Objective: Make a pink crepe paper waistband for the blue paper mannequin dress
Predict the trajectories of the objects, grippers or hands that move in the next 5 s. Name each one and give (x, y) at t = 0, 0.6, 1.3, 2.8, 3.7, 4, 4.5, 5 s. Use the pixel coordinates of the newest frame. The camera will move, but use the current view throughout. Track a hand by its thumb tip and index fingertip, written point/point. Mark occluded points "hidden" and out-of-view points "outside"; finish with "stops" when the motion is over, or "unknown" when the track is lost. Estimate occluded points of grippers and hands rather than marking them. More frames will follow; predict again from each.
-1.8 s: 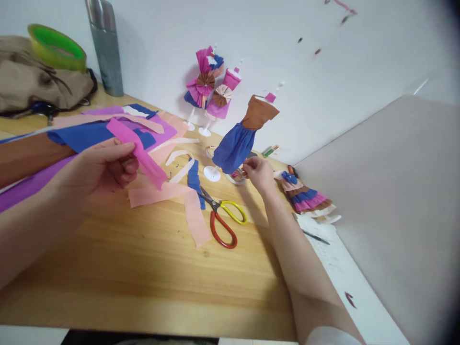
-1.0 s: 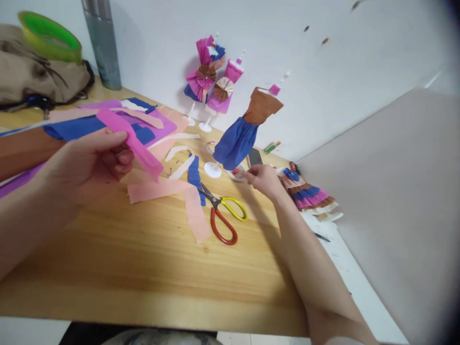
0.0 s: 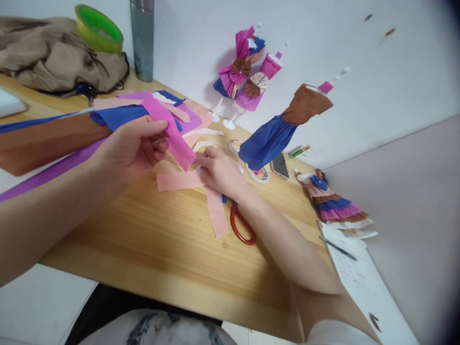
pink crepe paper piece: (171, 132) (215, 146) (224, 192) (241, 202) (240, 200) (240, 204) (233, 227) (236, 230)
left hand: (167, 126)/(166, 125) (213, 137)/(212, 138) (223, 197)/(221, 197) (230, 196)/(217, 201) (227, 203)/(223, 201) (228, 212)/(221, 205) (233, 210)/(216, 206) (230, 215)/(216, 214)
right hand: (203, 168)/(195, 170) (274, 159)/(271, 166) (259, 175)/(248, 159) (248, 169)/(253, 179) (247, 168)/(252, 178) (245, 170)/(251, 179) (226, 189)/(235, 197) (228, 191)/(235, 198)

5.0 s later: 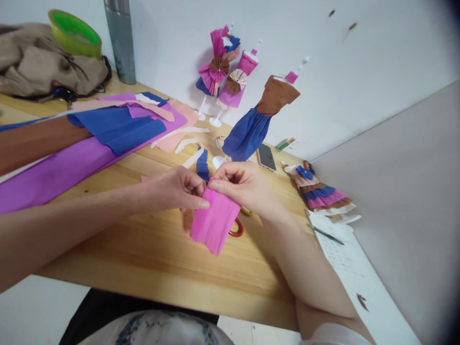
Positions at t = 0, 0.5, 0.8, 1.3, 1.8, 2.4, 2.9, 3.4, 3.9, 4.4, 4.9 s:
pink crepe paper piece: (215, 220) (214, 223) (216, 222) (205, 168) (176, 140) (177, 147) (183, 143) (186, 149) stops
scissors with red and yellow handles: (238, 223) (238, 223) (238, 223) (238, 223) (226, 201) (257, 195) (242, 193) (234, 190) (236, 186) (234, 188) (232, 189)
left hand: (210, 207)/(198, 207) (208, 213)/(192, 214) (213, 213)/(198, 214) (193, 168)/(190, 174) (173, 141)/(166, 144) (181, 139)/(175, 145) (188, 139)/(183, 143) (192, 146)/(188, 150) (192, 143)/(188, 150) (194, 149)/(188, 151) (194, 147)/(188, 152)
right hand: (201, 182)/(214, 190) (202, 182)/(215, 190) (202, 181)/(213, 190) (242, 164)/(240, 169) (237, 218)/(225, 194) (262, 218)/(245, 190) (230, 213)/(230, 202) (220, 204)/(222, 198) (230, 204)/(221, 197) (226, 204)/(222, 199) (214, 201)/(220, 202)

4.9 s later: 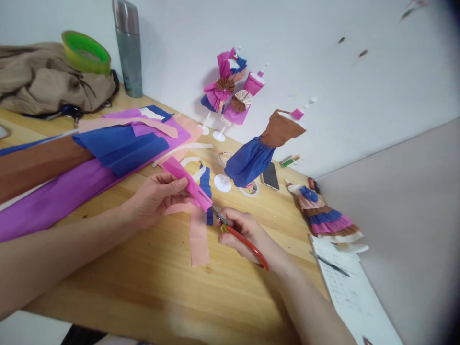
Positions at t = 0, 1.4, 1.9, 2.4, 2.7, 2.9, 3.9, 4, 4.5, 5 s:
pink crepe paper piece: (188, 183) (186, 189) (189, 189) (189, 189) (188, 189) (188, 192) (191, 194) stops
scissors with red and yellow handles: (231, 229) (227, 231) (228, 229) (227, 229) (226, 231) (225, 232) (226, 242) (226, 242) (227, 243) (227, 247)
left hand: (194, 182)/(188, 184) (198, 192)/(193, 188) (200, 193)/(196, 189) (200, 193)/(195, 188) (200, 194)/(196, 188) (201, 197)/(197, 191) (206, 208)/(203, 202) (205, 205)/(203, 202) (205, 209)/(202, 205) (207, 212)/(203, 210)
right hand: (212, 239)/(220, 233) (215, 242)/(216, 232) (218, 238)/(217, 231) (218, 240)/(216, 230) (216, 240)/(213, 229) (214, 241)/(213, 231) (217, 248)/(213, 234) (221, 250)/(213, 234) stops

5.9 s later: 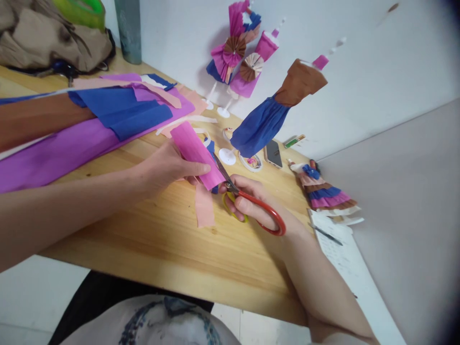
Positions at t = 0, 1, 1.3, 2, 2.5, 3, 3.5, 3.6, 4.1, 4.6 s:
pink crepe paper piece: (198, 155) (198, 160) (199, 160) (202, 158) (205, 164) (206, 164) (204, 164) (204, 164) (205, 166) (209, 160)
left hand: (214, 171)/(208, 169) (217, 173)/(207, 167) (216, 174)/(208, 172) (213, 156)/(208, 156) (219, 163)/(212, 164) (214, 171)/(210, 171) (212, 172)/(207, 170) (211, 173)/(206, 170) (212, 174)/(207, 171) (217, 164)/(210, 164)
right hand: (235, 201)/(222, 196) (226, 201)/(227, 206) (226, 203)/(228, 205) (235, 210)/(227, 201) (245, 211)/(223, 203) (235, 211)/(231, 208) (236, 212)/(235, 211) (238, 212)/(232, 209) (231, 207)/(232, 210) (239, 203)/(232, 205)

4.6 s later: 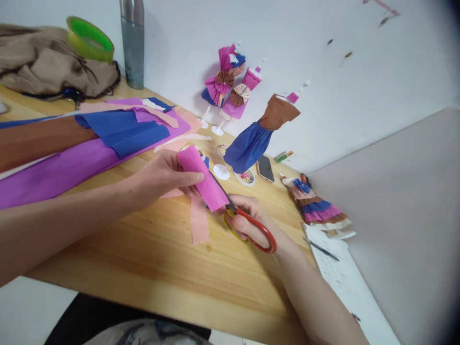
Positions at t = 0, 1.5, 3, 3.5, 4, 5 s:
pink crepe paper piece: (203, 178) (204, 186) (206, 194) (209, 196) stops
scissors with red and yellow handles: (236, 212) (237, 217) (239, 217) (240, 220) stops
left hand: (210, 182)/(204, 182) (209, 185)/(204, 190) (213, 183)/(212, 182) (212, 187)/(211, 188) stops
right hand: (230, 219)/(226, 221) (241, 230)/(223, 225) (245, 229)/(224, 228) (245, 223)/(225, 229) (253, 218)/(231, 236) (246, 219)/(230, 233)

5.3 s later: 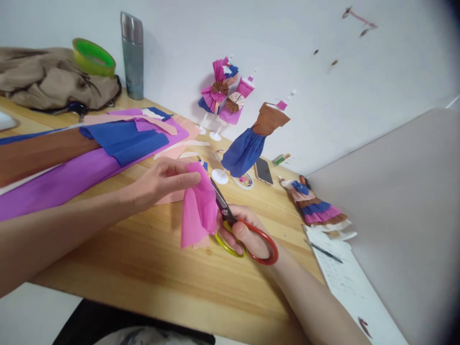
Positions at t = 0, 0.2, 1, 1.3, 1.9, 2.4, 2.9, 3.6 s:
pink crepe paper piece: (199, 206) (199, 207) (203, 206) (205, 209) (204, 212) stops
left hand: (207, 177)/(204, 191) (204, 168)/(198, 185) (203, 185)/(202, 189) (202, 185)/(203, 189) (205, 193)/(202, 195) (208, 191)/(205, 196) (208, 192)/(204, 196) (205, 188)/(198, 196)
right hand: (235, 225)/(218, 230) (231, 230)/(222, 235) (230, 228)/(221, 235) (235, 231)/(220, 235) (233, 232)/(217, 238) (234, 229)/(222, 238) stops

